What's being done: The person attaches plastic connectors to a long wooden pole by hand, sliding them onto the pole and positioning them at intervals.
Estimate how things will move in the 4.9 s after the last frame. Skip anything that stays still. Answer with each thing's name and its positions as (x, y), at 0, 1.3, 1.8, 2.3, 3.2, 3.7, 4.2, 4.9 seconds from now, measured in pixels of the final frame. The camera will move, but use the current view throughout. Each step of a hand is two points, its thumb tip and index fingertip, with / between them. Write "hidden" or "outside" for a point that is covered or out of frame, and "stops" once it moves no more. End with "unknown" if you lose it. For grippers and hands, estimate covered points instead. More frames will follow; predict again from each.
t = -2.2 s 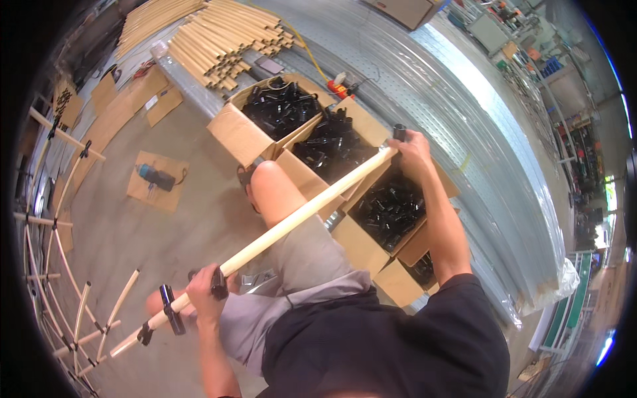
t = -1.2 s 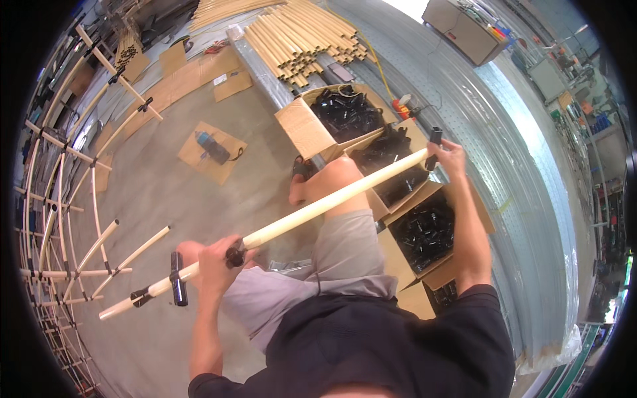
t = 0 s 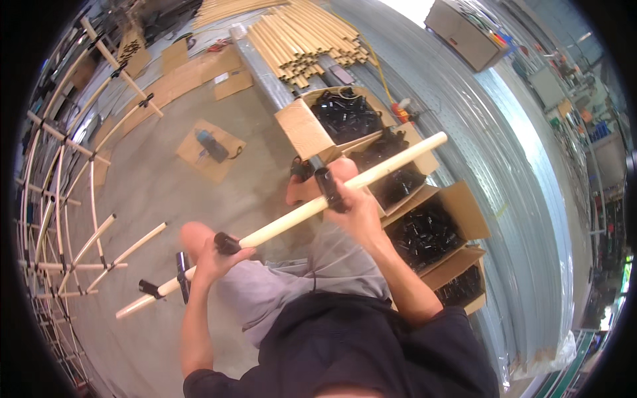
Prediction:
long wooden pole: (284, 223) (277, 223) (281, 229) (276, 228) (309, 226) (301, 225) (243, 260) (272, 248)
long black plastic connector: (330, 190) (231, 243) (242, 249) (237, 246) (252, 237) (252, 237) (254, 253) (254, 250)
black plastic connector: hidden hidden hidden hidden (393, 194) (399, 186) (401, 191) (405, 188)
left hand: (251, 251)/(239, 245) (214, 264)/(213, 249) (217, 253)/(215, 223) (318, 219)/(314, 202) (382, 194)/(387, 176) (391, 187)/(397, 168) (391, 190)/(399, 172) (395, 192)/(404, 176)
right hand: (330, 209)/(336, 177) (425, 248)/(423, 250) (427, 240)/(433, 250) (435, 233)/(430, 236) (382, 206)/(391, 186) (394, 194)/(403, 180) (410, 182)/(401, 188) (410, 183)/(404, 172)

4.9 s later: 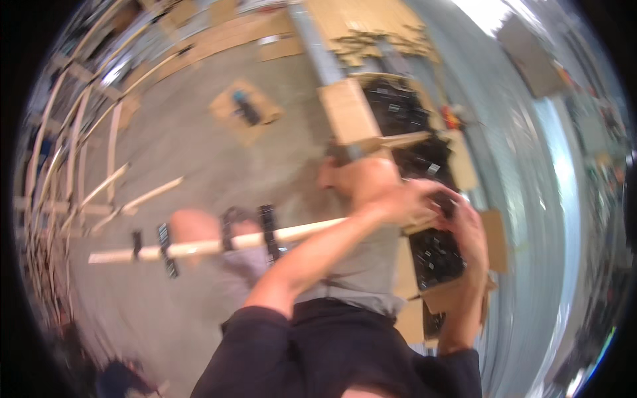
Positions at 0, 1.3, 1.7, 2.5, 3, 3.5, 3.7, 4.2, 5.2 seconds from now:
long wooden pole: (289, 235) (358, 224) (360, 224) (367, 234) (377, 231) (376, 231) (372, 230) (370, 233) (363, 236)
long black plastic connector: (269, 233) hidden (255, 257) (262, 248) stops
black plastic connector: (445, 206) (459, 214) (465, 209) (472, 205) (467, 209) (464, 206) (461, 208) (458, 205) (454, 201)
left hand: (432, 206)/(446, 192) (443, 205)/(444, 202) (450, 200)/(453, 198) (474, 189)/(464, 195) (473, 204)/(452, 211) (468, 197)/(449, 207) (464, 199)/(442, 209) (465, 197)/(448, 211) (461, 192)/(443, 211)
right hand: (452, 204)/(447, 189) (450, 213)/(463, 203) (459, 209)/(469, 199) (466, 205)/(468, 203) (461, 207)/(463, 204) (458, 208)/(459, 203) (453, 208)/(454, 203) (453, 209)/(453, 205) (449, 209)/(455, 216)

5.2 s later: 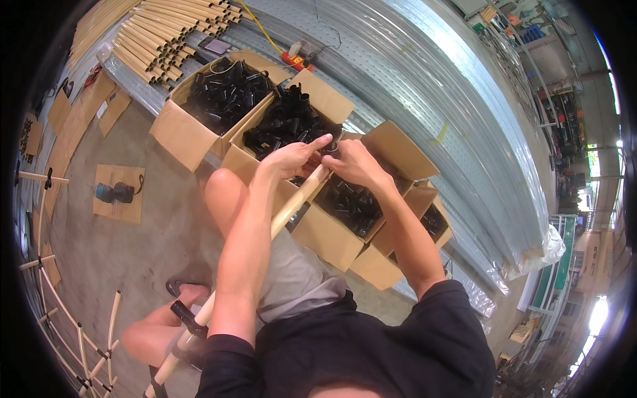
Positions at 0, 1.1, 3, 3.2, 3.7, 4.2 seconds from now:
long wooden pole: (261, 245) (224, 264) (186, 252) (190, 254) (193, 248) (190, 253)
long black plastic connector: (189, 320) (184, 305) (169, 303) (160, 303) (160, 300) (155, 304)
black plastic connector: (329, 148) (332, 139) (213, 165) (206, 171) (219, 188) (212, 192)
left hand: (329, 136)/(326, 163) (242, 272)/(223, 269) (230, 191)/(225, 188) (226, 198)/(226, 194) (229, 198)/(226, 188) (223, 204)/(222, 192)
right hand: (327, 160)/(341, 161) (319, 144)/(333, 135) (206, 182)/(227, 166) (201, 185)/(224, 167) (191, 186)/(220, 170) (188, 186)/(216, 171)

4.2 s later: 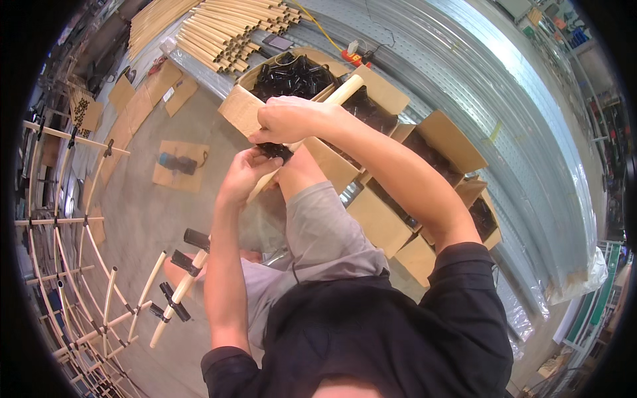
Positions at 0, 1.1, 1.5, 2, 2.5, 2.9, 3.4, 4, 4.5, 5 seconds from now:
long wooden pole: (245, 201) (252, 195) (255, 202) (246, 200) (233, 199) (237, 199) (241, 203) (228, 223) (212, 260) (212, 257)
long black plastic connector: (199, 240) (201, 237) (201, 240) (202, 243) (207, 240) (209, 238) (214, 238) (214, 240) (236, 225) (240, 218)
black plastic connector: (274, 150) (278, 150) (281, 151) (275, 145) (261, 132) (268, 135) (279, 143) (277, 145) (295, 135) (297, 136)
left hand: (282, 161)/(283, 153) (285, 162)/(283, 157) (286, 162)/(289, 153) (274, 144)/(281, 141) (273, 135)/(272, 131) (278, 136)/(273, 136) (289, 145)/(283, 141) (286, 144)/(280, 141) (297, 135)/(291, 137) (301, 133)/(295, 142)
right hand: (254, 141)/(279, 134) (255, 142)/(269, 134) (258, 142)/(275, 134) (266, 138)/(266, 129) (275, 132)/(275, 123) (284, 146)/(287, 139) (293, 149)/(288, 152) (293, 152)/(291, 149) (309, 136)/(308, 142) (310, 134)/(310, 136)

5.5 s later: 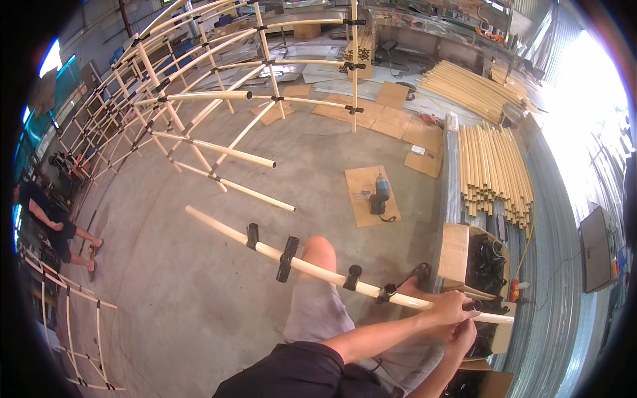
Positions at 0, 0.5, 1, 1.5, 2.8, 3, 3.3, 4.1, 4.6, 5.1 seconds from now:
long wooden pole: (336, 280) (336, 278) (338, 279) (338, 278) (413, 300) (421, 304) (415, 296) (432, 306) (425, 314) (384, 310)
long black plastic connector: (386, 294) (389, 293) (389, 295) (388, 295) (388, 292) (393, 296) (387, 290) (384, 306) (387, 301) (360, 302)
black plastic connector: (472, 307) (474, 308) (475, 309) (474, 309) (462, 301) (463, 301) (457, 296) (447, 297) (446, 313) (442, 318)
left hand: (478, 313)/(464, 310) (479, 314)/(466, 309) (479, 315)/(466, 310) (479, 315)/(469, 307) (470, 309)/(471, 305) (470, 306)/(466, 305) (461, 295)/(457, 294) (442, 312)/(451, 291) (433, 326)/(445, 303) (436, 333)/(446, 307)
right hand: (473, 316)/(464, 318) (472, 317)/(473, 314) (472, 319)/(474, 315) (472, 319)/(466, 318) (458, 312)/(456, 316) (457, 309)/(453, 310) (453, 299)/(452, 298) outside outside outside

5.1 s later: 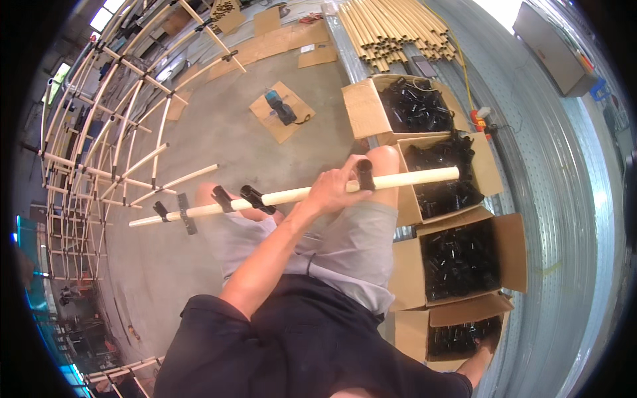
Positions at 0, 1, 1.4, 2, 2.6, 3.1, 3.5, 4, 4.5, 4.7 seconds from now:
long wooden pole: (289, 196) (303, 188) (311, 188) (311, 191) (312, 191) (313, 191) (310, 191) (306, 186) stops
long black plastic connector: (257, 200) (257, 192) (259, 193) (257, 196) (259, 195) (262, 194) (258, 194) (257, 188) stops
black plastic connector: (365, 175) (363, 169) (367, 172) (372, 182) (373, 185) (375, 191) (373, 187) (373, 176) (370, 164) (367, 172)
black plastic connector: hidden (472, 209) (473, 164) (469, 169) (467, 169) (467, 171) (461, 170) (445, 165) (400, 162) (397, 167)
left hand: (370, 194)/(363, 160) (370, 189)/(364, 157) (369, 190)/(365, 157) (374, 194)/(373, 171) (374, 194)/(373, 177) (372, 194)/(374, 178) (373, 194)/(373, 181) (377, 190)/(374, 173) (376, 185)/(379, 171) (370, 190)/(372, 169)
right hand: (484, 338)/(491, 334) (467, 213)/(465, 214) (463, 164)/(470, 170) (459, 173)/(468, 175) (459, 173)/(470, 176) (456, 166)/(467, 170) (451, 171)/(459, 169) (432, 166)/(441, 157) (389, 170)/(411, 155) (387, 174)/(407, 167)

